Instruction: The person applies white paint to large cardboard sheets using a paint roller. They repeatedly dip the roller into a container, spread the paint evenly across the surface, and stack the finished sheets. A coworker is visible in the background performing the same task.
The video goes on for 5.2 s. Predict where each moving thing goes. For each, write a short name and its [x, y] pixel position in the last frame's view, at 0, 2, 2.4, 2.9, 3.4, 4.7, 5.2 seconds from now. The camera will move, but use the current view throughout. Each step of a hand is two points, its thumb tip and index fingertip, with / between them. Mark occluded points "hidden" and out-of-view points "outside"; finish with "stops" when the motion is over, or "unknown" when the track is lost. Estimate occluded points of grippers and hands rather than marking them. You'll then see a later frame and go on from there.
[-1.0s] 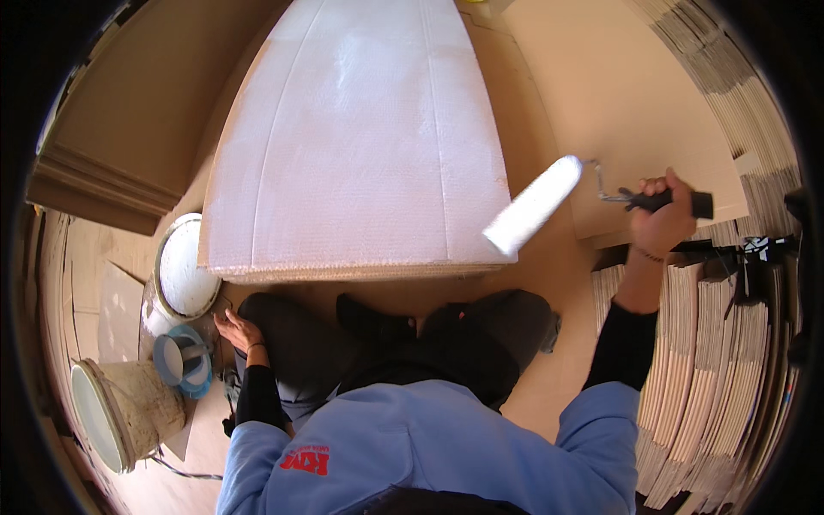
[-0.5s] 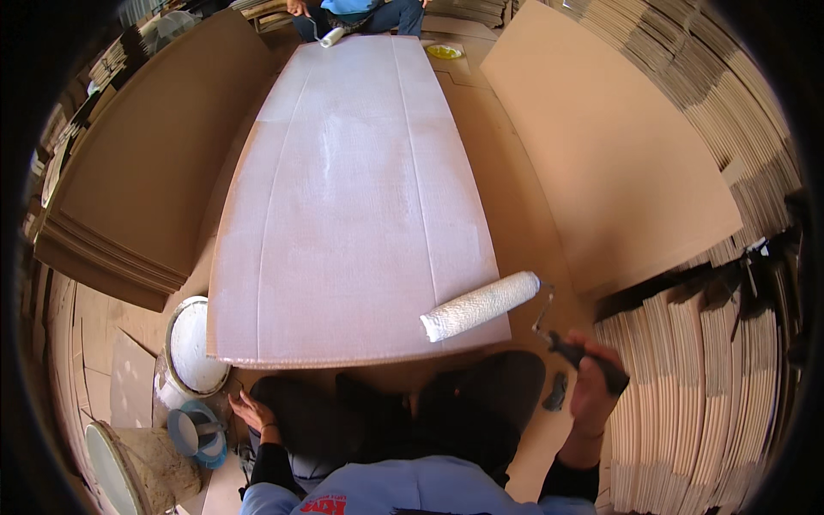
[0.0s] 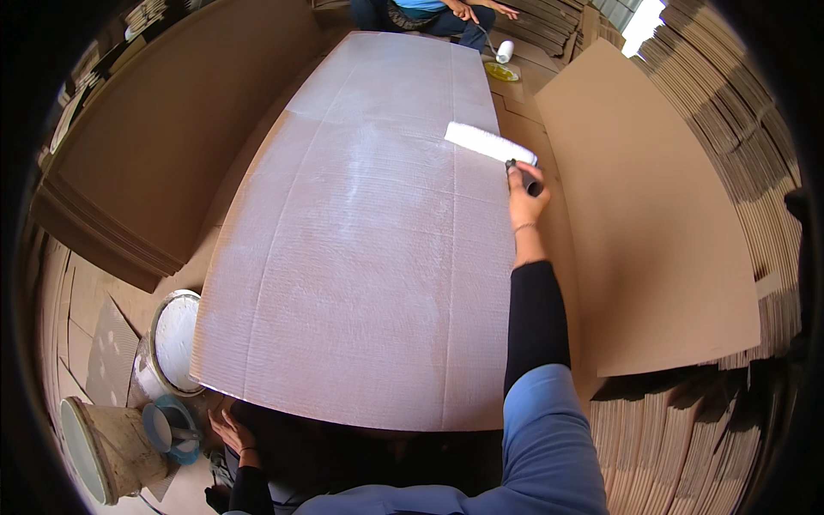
white paint roller with black handle: [491, 144] [364, 116] [299, 269] [310, 111] [233, 248] [192, 386] [186, 376]
left hand: [222, 409]/[206, 409] [237, 409]/[221, 406] [239, 408]/[225, 405] [246, 411]/[230, 406] [247, 410]/[231, 404] [239, 401]/[226, 395] [241, 401]/[227, 396]
right hand: [512, 167]/[517, 161] [349, 149]/[362, 131] [340, 394]/[330, 372] [297, 152]/[296, 136] [222, 327]/[220, 308] [201, 478]/[194, 466] [207, 463]/[191, 454]

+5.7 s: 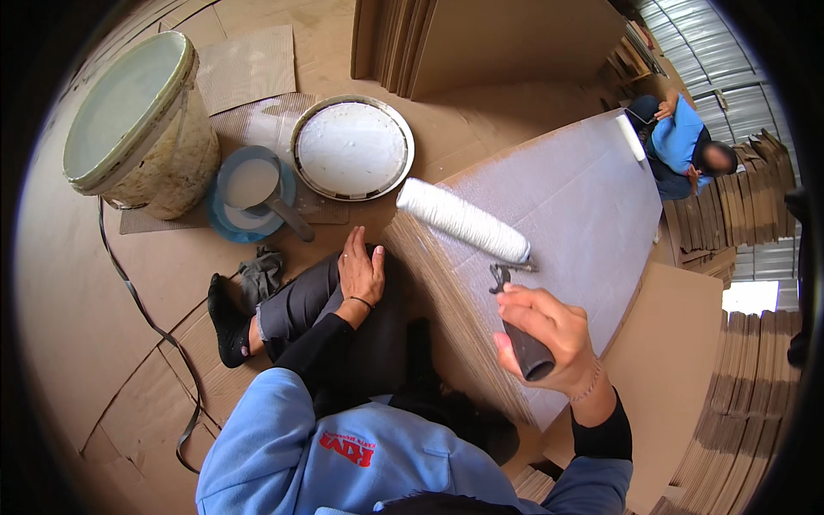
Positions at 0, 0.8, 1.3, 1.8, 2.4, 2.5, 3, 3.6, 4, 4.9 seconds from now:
white paint roller with black handle: [463, 221] [397, 57] [355, 125] [365, 136] stops
right hand: [500, 333]/[506, 314] [516, 56]/[516, 46] [330, 179]/[330, 162] [422, 287]/[425, 260] [507, 455]/[509, 460] [503, 448]/[504, 453] [503, 439]/[504, 443] [502, 439]/[504, 443] [502, 439]/[505, 443] [508, 433]/[519, 435]

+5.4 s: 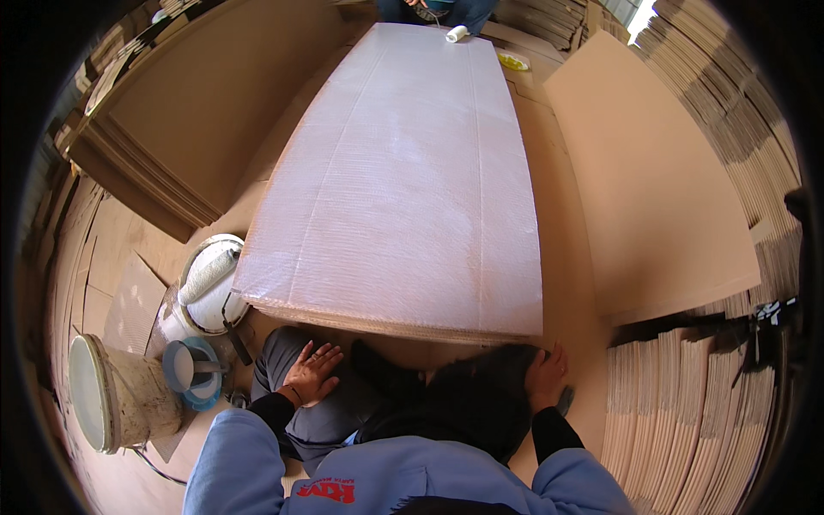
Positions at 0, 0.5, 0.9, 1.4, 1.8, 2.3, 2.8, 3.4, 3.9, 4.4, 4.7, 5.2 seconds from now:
right hand: [542, 353]/[559, 344] [542, 354]/[556, 346] [540, 354]/[553, 348] [537, 353]/[550, 348] [538, 354]/[549, 348] [540, 353]/[551, 348] [540, 352]/[550, 348] [540, 352]/[551, 347] [541, 352]/[551, 347] [546, 349]/[555, 344] [561, 352]/[570, 349] [608, 263]/[582, 234]

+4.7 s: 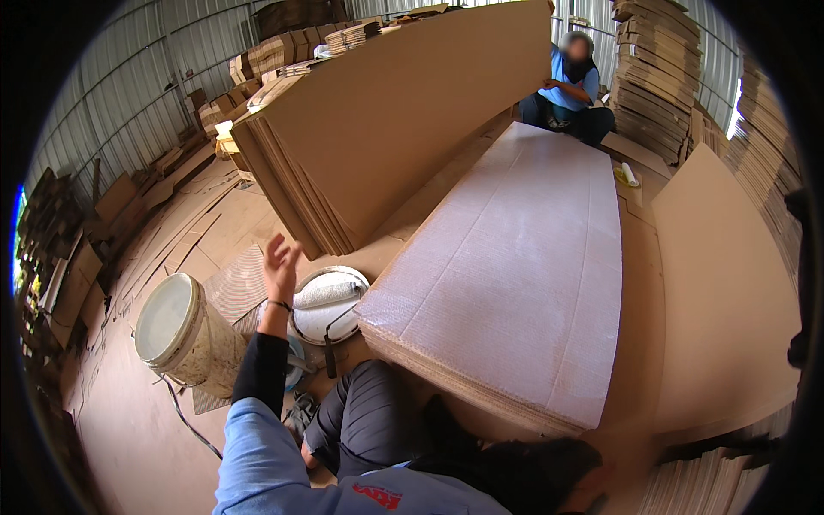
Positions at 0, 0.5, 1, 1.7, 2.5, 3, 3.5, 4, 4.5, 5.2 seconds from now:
large plain cardboard sheet: [399, 109] [399, 109] [554, 241] [548, 287] [532, 279] [526, 279] [522, 277] [546, 286] [549, 269] [549, 269]
small dark grey rag: [595, 508] [595, 508] [595, 508] [595, 508] [595, 508] [595, 508] [595, 508] [595, 508] [595, 508] [621, 326]
left hand: [294, 244]/[279, 234] [242, 152]/[269, 143] [367, 263]/[420, 236] [428, 339]/[431, 334] [428, 330]/[434, 330] [421, 331]/[426, 332] [423, 333]/[428, 335] [521, 365]/[531, 349] [546, 390]/[555, 368] [543, 394]/[553, 373]
right hand: [609, 455]/[618, 456] [664, 362]/[650, 338] [692, 360]/[662, 322] [583, 413]/[595, 405] [576, 409]/[588, 403] [575, 410]/[589, 404] [574, 410]/[588, 403] [573, 411]/[586, 405] [597, 459]/[601, 458] [625, 311]/[625, 309]

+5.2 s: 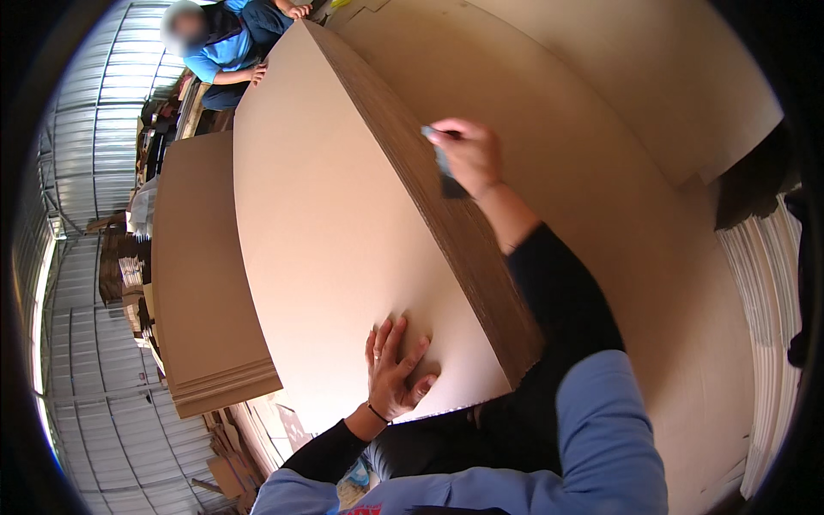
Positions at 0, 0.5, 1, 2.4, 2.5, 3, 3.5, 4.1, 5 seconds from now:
large creased cardboard sheet: [657, 64] [657, 64] [657, 64] [657, 64] [657, 64] outside outside hidden [315, 293]
small dark grey rag: [447, 167] [393, 163] [404, 164] [682, 316] [673, 314] [668, 306] [668, 306] [668, 306] hidden
left hand: [438, 377]/[429, 339] [438, 379]/[430, 342] [438, 376]/[430, 340] [438, 367]/[430, 330] [438, 366]/[429, 329] [446, 365]/[439, 330] [454, 350]/[448, 315] [364, 392]/[350, 369] [358, 437]/[339, 421]
right hand: [435, 137]/[435, 134] [405, 170]/[386, 169] [403, 171]/[401, 166] [672, 316]/[676, 307] [682, 295]/[686, 287] [718, 85]/[725, 95] [685, 33]/[695, 13] unknown

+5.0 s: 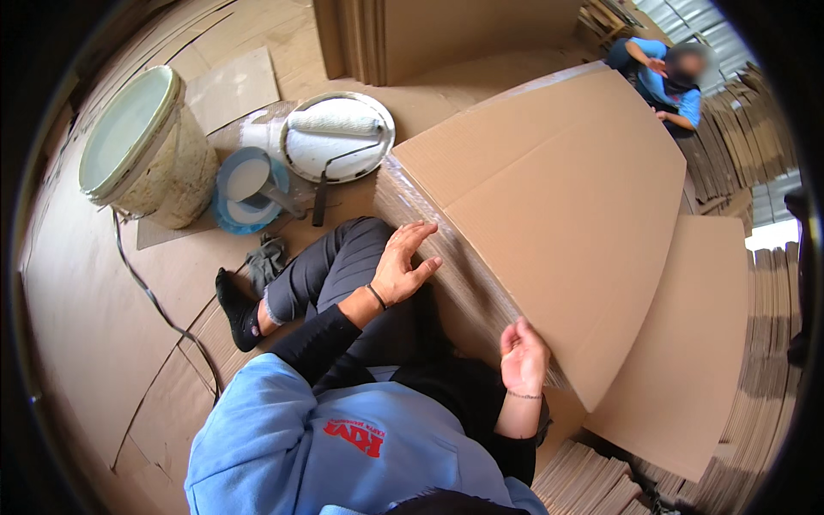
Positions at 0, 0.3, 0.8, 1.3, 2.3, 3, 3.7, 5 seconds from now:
large creased cardboard sheet: [560, 206] [537, 193] [549, 187] stops
blue plastic plate: [250, 194] [250, 194] [250, 194] [249, 193] [239, 188] [299, 126] [564, 221] [578, 130]
grey-blue plastic scoop with handle: [247, 178] [247, 178] [247, 178] [246, 176] [237, 169] [306, 92] [618, 208] [638, 145]
left hand: [438, 264]/[435, 226] [350, 239]/[340, 219] [245, 243]/[243, 243] [249, 238]/[241, 230] [248, 246]/[243, 241] [246, 211]/[245, 194] [508, 234]/[513, 225] [528, 172]/[525, 168]
right hand: [532, 323]/[529, 321] [542, 290]/[546, 281] [521, 239]/[543, 224] unknown

